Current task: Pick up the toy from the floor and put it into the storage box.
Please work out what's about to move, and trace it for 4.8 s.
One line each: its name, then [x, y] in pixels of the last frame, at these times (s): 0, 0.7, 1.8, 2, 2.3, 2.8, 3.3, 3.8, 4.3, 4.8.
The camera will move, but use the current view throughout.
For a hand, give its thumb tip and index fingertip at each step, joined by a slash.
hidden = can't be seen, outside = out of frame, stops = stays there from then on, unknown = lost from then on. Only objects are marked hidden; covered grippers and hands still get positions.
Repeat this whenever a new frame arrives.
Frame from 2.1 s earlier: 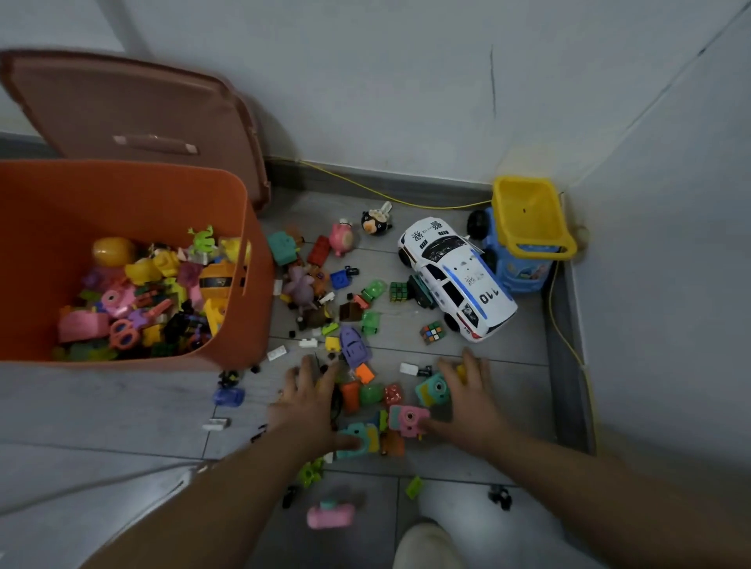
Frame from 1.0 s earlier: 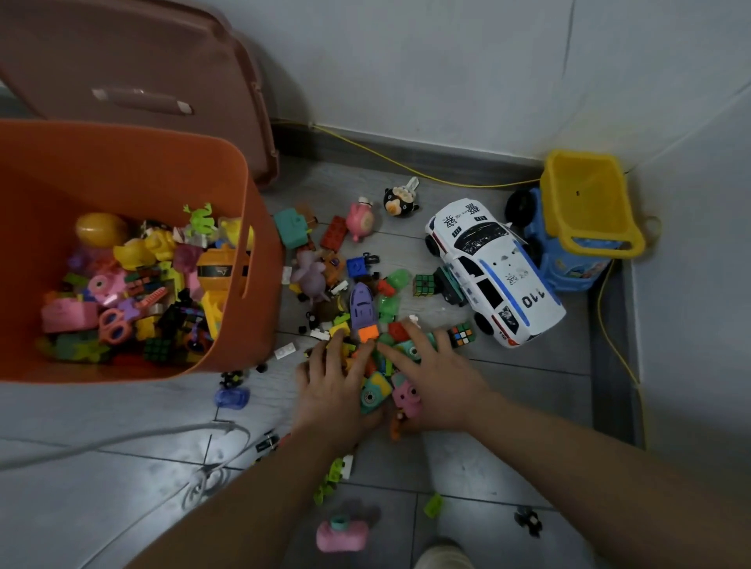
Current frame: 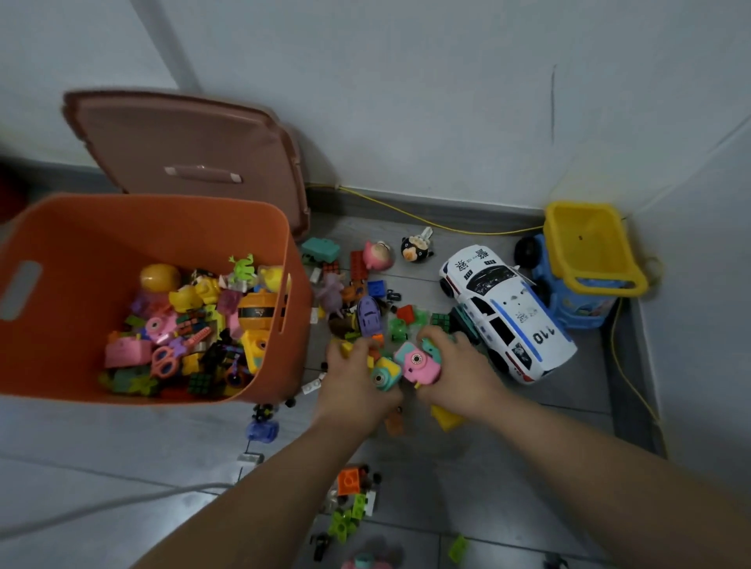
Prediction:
pink and teal toy camera: [420, 367] [327, 225] [191, 285] [168, 295] stops
teal and yellow toy camera: [386, 373] [270, 251] [145, 288] [125, 294] stops
pink toy camera with handle: outside outside outside outside outside outside outside outside [386, 520] [379, 485]
left hand: [397, 389]/[379, 346] [247, 252]/[194, 192] [63, 277]/[72, 238] [155, 262]/[161, 213] [307, 271]/[322, 227] [397, 376]/[402, 332] [414, 446]/[422, 405] outside/[425, 487] [396, 519]/[416, 466] outside/[390, 464]
right hand: [422, 393]/[417, 341] [288, 251]/[288, 157] [97, 279]/[82, 198] [188, 273]/[181, 183] [387, 325]/[373, 232] [466, 456]/[463, 373] [517, 538]/[517, 488] [537, 555]/[522, 534] outside [441, 535]/[427, 468]

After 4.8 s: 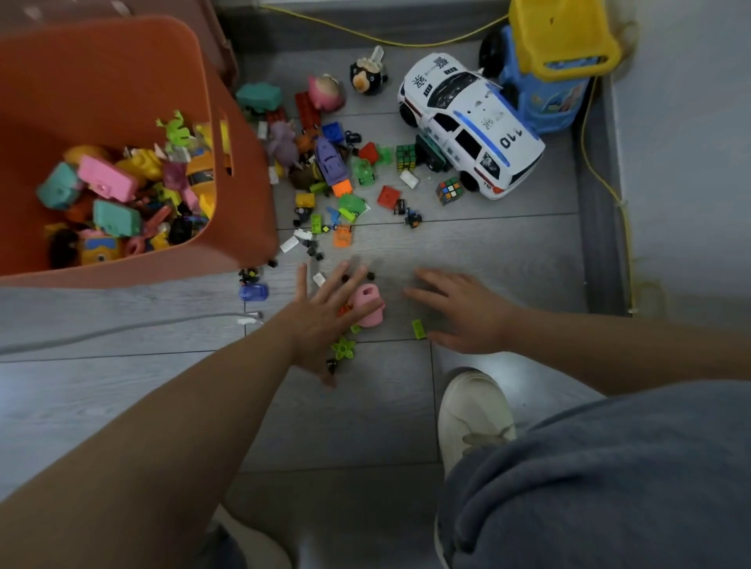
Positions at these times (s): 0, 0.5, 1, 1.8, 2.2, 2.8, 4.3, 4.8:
pink toy camera with handle: [367, 305] [339, 255] [339, 255] [339, 255] [362, 187] [364, 181] [364, 55] [73, 4]
bunch of black and orange toy pieces: hidden hidden [316, 322] [341, 299] [348, 255] [350, 243] [271, 69] outside
lime green star-shaped piece: [344, 348] [410, 250] stops
left hand: [337, 384]/[376, 290] [346, 293]/[309, 245] [349, 342]/[280, 282] [316, 276]/[248, 270] [355, 263]/[298, 240] [372, 256]/[326, 188] [293, 105]/[267, 43] outside
right hand: [428, 332]/[410, 288] [414, 334]/[389, 294] [395, 322]/[375, 283] [395, 341]/[352, 319] [388, 277]/[371, 227] [373, 243]/[353, 176] [376, 97]/[334, 28] [81, 57]/outside

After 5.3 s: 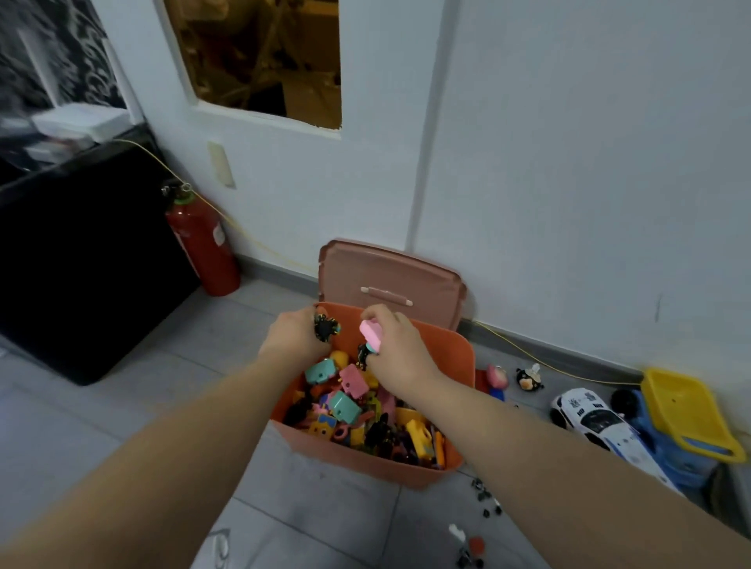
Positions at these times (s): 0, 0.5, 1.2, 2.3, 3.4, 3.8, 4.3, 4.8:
pink toy camera with handle: [372, 336] [360, 329] hidden [380, 400] stops
bunch of black and orange toy pieces: [325, 326] [328, 345] hidden hidden hidden hidden hidden hidden
bunch of green and orange toy pieces: hidden hidden hidden [523, 445] [519, 464] [519, 462] [519, 458] [551, 441]
bunch of small blocks and wheels: hidden hidden hidden [509, 494] [497, 481] [496, 476] [497, 460] [513, 444]
lime green star-shaped piece: [552, 539] [552, 539] [552, 539] [553, 534] hidden hidden hidden [543, 516]
left hand: [325, 344]/[322, 325] [333, 364]/[323, 315] [462, 348]/[459, 322] [512, 454]/[489, 404] [509, 494]/[494, 445] [510, 492]/[489, 447] [504, 469]/[496, 438] [521, 457]/[514, 429]
right hand: [374, 356]/[362, 319] [357, 343]/[350, 308] [472, 365]/[476, 328] [543, 544]/[544, 471] [511, 474]/[508, 439] [509, 475]/[507, 440] [511, 475]/[513, 453] [543, 452]/[548, 448]

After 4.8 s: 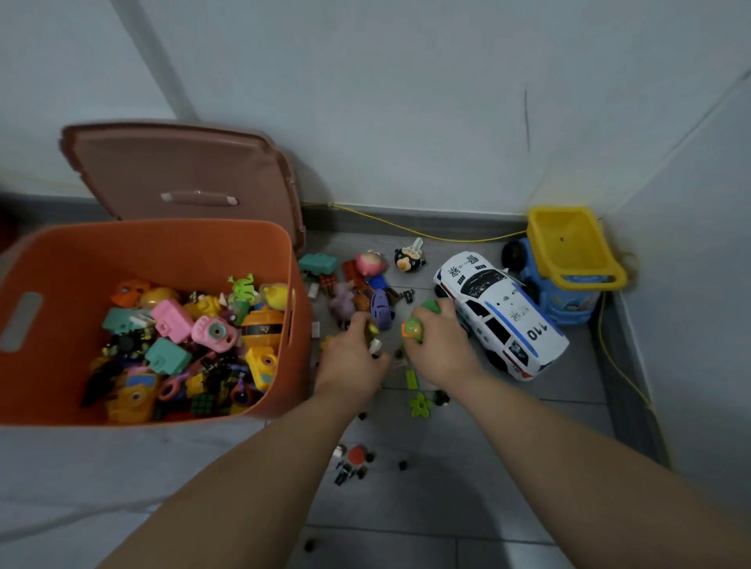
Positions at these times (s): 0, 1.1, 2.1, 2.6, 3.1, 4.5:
bunch of green and orange toy pieces: [417, 324] [201, 259] hidden hidden hidden hidden
bunch of small blocks and wheels: [373, 340] [142, 290] hidden hidden hidden hidden
left hand: [385, 352]/[375, 322] [160, 300]/[154, 256] [306, 282]/[309, 255] [377, 371]/[391, 339] [358, 409]/[367, 371] [382, 421]/[350, 361]
right hand: [411, 338]/[414, 332] [198, 288]/[189, 265] [344, 304]/[358, 245] [382, 414]/[392, 341] [327, 515]/[351, 403] [385, 484]/[380, 396]

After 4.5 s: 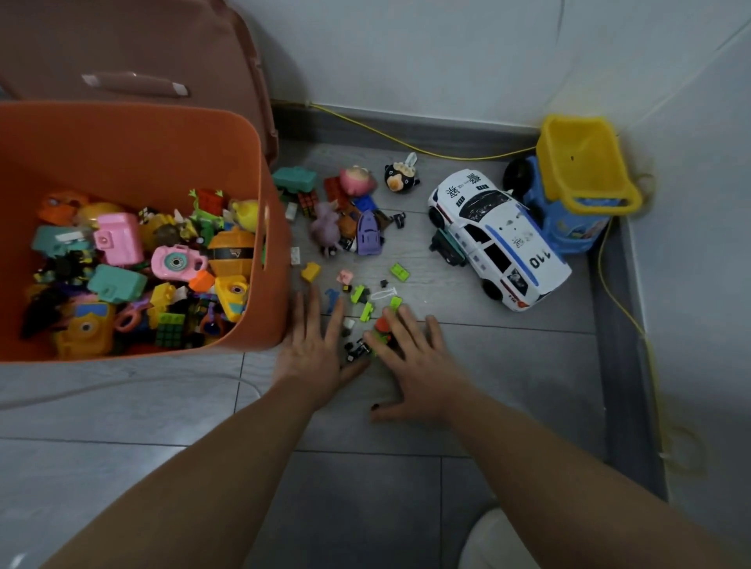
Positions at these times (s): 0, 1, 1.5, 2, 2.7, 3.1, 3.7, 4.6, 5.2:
lime green star-shaped piece: hidden hidden [406, 307] [414, 231] [118, 122] hidden hidden hidden hidden
handful of tiny building bricks: [352, 314] [365, 303] [344, 296] [361, 215] [91, 158] hidden hidden hidden hidden
purple toy boat: [368, 233] [368, 233] [368, 233] [368, 233] [368, 233] [368, 233] [368, 233] [374, 230] [376, 250]
round pink toy figure: [357, 181] [357, 181] [357, 181] [357, 181] [357, 181] [357, 181] [357, 181] [357, 181] [353, 210]
left hand: [369, 352]/[335, 291] [363, 304]/[358, 286] [356, 296]/[347, 302] [378, 214]/[367, 222] [100, 152]/[111, 167] [146, 176]/[151, 193] [209, 143]/[200, 170] [377, 241]/[339, 185] [396, 248]/[349, 211]
right hand: [372, 412]/[368, 328] [378, 325]/[388, 311] [398, 318]/[406, 318] [403, 243]/[414, 248] [158, 162]/[150, 118] [160, 178]/[152, 134] [342, 152]/[339, 134] [368, 201]/[387, 153] [358, 221]/[362, 201]

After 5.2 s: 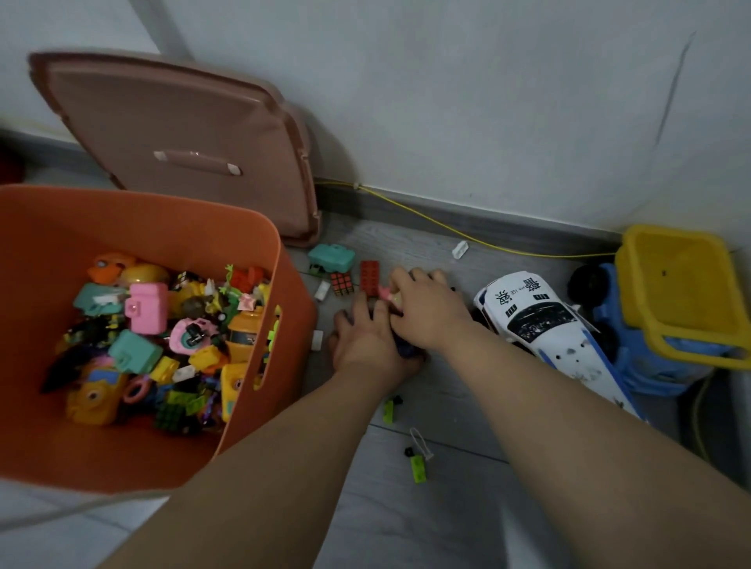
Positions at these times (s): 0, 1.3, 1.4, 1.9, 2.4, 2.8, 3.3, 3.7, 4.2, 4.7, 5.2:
purple toy boat: [406, 345] [329, 251] [264, 241] [209, 359] stops
round pink toy figure: [388, 294] [368, 195] [321, 183] [200, 277] stops
mauve toy animal: hidden [273, 218] [210, 214] [186, 274] [167, 319] stops
long red building brick: [370, 277] [370, 277] [370, 277] [370, 277] [370, 277] [370, 277] [370, 277] [370, 277] [370, 277] [367, 284] [385, 317]
mini puzzle cube: [341, 283] [341, 283] [341, 283] [341, 283] [341, 283] [341, 283] [341, 283] [341, 283] [342, 281] [355, 312] [369, 346]
left hand: [427, 353]/[381, 300] [338, 284]/[316, 251] [270, 274]/[246, 257] [176, 324]/[137, 271] [331, 304]/[321, 244] [377, 378]/[357, 313] [378, 383]/[354, 328] [383, 370]/[373, 334] [383, 320]/[359, 267] [372, 321]/[363, 325] [373, 307]/[356, 268]
right hand: [390, 315]/[397, 292] [352, 172]/[357, 204] [278, 175]/[305, 198] [150, 246]/[131, 187] [368, 258]/[383, 192] [423, 324]/[435, 259] [413, 292]/[428, 251] [415, 282]/[429, 241] [416, 287]/[417, 253] [384, 312]/[365, 296] [394, 318]/[386, 299]

